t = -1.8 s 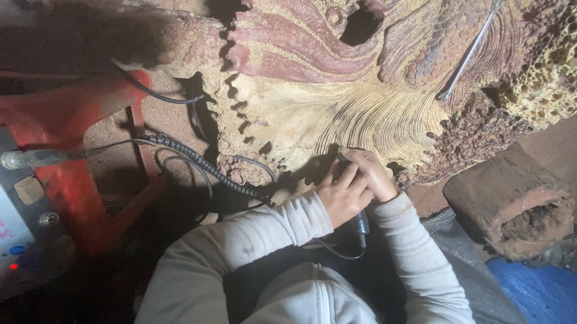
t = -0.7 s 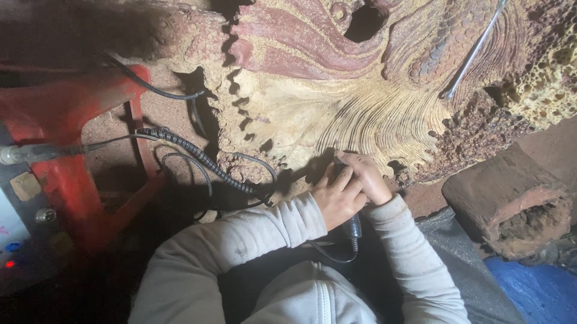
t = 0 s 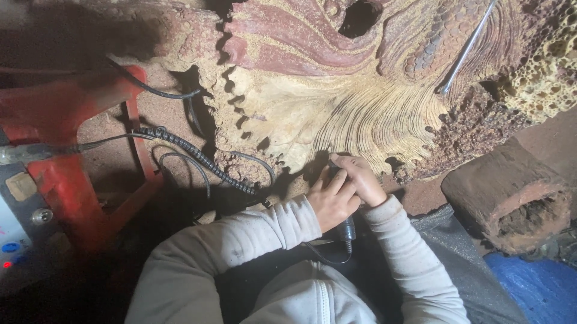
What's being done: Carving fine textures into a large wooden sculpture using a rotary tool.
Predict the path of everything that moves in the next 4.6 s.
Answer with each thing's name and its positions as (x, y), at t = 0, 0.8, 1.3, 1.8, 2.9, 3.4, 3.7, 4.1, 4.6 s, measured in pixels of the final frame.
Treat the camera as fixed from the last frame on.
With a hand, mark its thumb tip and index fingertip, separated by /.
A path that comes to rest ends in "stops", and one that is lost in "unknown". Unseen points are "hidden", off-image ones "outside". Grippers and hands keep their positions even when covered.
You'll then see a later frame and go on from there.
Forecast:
black corded rotary carving handpiece: (341, 202) (340, 218) (366, 307) outside (369, 315) (362, 313) (366, 299) (361, 298) (398, 281)
left hand: (355, 192)/(350, 195) (355, 221)/(347, 222) (374, 308)/(374, 308) outside (380, 318)/(380, 323) (372, 313)/(373, 318) (370, 304)/(375, 303) (364, 301)/(371, 302) (414, 291)/(410, 290)
right hand: (333, 154)/(330, 169) (354, 169)/(347, 182) outside outside unknown

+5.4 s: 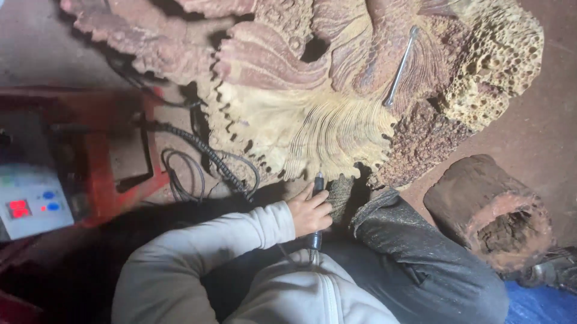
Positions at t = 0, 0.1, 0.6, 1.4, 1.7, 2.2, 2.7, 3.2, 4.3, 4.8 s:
black corded rotary carving handpiece: (317, 212) (322, 217) (324, 220) (310, 190) (308, 189) (306, 191) (306, 192) (306, 194) stops
left hand: (329, 219)/(325, 217) (329, 226)/(329, 221) (334, 225)/(328, 226) (315, 184)/(312, 187) (313, 182)/(310, 183) (312, 183)/(308, 185) (311, 185)/(307, 189) (312, 186)/(308, 191) (312, 191)/(308, 194) (312, 192)/(308, 195)
right hand: (435, 225)/(429, 223) (447, 223)/(439, 222) (334, 186)/(330, 188) (304, 157)/(305, 166) (303, 155)/(305, 164) (304, 156)/(305, 166) (303, 159)/(303, 169) (302, 161)/(303, 172) (295, 163)/(296, 173) (294, 164)/(295, 176)

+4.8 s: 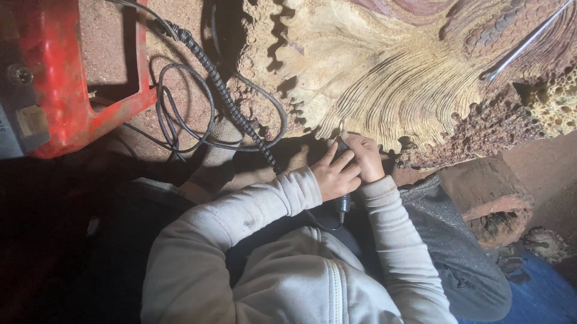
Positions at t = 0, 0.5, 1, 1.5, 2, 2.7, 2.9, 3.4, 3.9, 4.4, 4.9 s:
black corded rotary carving handpiece: (343, 176) (345, 177) (346, 180) (343, 184) (340, 186) (354, 190) (359, 191) (357, 196) (356, 197) (356, 208) (359, 208)
left hand: (357, 173)/(351, 174) (359, 171)/(354, 173) (362, 175)/(357, 177) (359, 179)/(355, 180) (357, 182)/(351, 184) (373, 193)/(363, 190) (378, 195)/(369, 191) (382, 202)/(370, 202) (387, 211)/(378, 212) (373, 226)/(372, 223) (375, 227)/(375, 225)
right hand: (342, 130)/(340, 146) (343, 131)/(339, 143) (345, 136)/(342, 147) (343, 139)/(341, 151) (341, 144)/(339, 156) (353, 145)/(353, 158) (362, 142)/(360, 156) (361, 144)/(355, 155) (363, 144)/(352, 147) (367, 158)/(349, 161) (372, 159)/(354, 163)

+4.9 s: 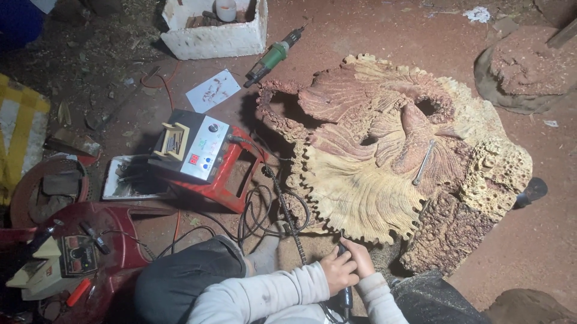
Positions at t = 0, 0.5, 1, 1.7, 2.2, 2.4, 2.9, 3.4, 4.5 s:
black corded rotary carving handpiece: (344, 274) (343, 278) (342, 276) (348, 276) (347, 277) (347, 277) (355, 286) (358, 274) (353, 259)
left hand: (351, 277)/(351, 276) (349, 280)/(348, 278) (349, 279)/(347, 277) (353, 279)/(354, 277) (351, 281)/(352, 279) (352, 280)/(352, 279) (370, 281)/(361, 283) (368, 262)/(362, 267) (363, 251)/(357, 255)
right hand: (345, 240)/(338, 248) (343, 242)/(336, 249) (342, 242)/(335, 248) (348, 242)/(339, 245) (346, 243)/(339, 247) (346, 243)/(339, 250) (353, 247)/(351, 256) (352, 240)/(353, 251) (353, 230)/(352, 240)

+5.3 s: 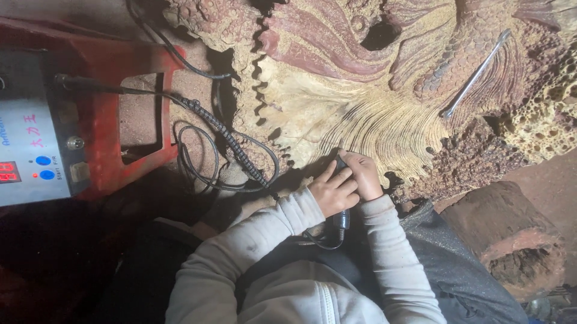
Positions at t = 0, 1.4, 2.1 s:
right hand: (344, 150)/(341, 162) (340, 158)/(338, 169) (340, 163)/(338, 174)

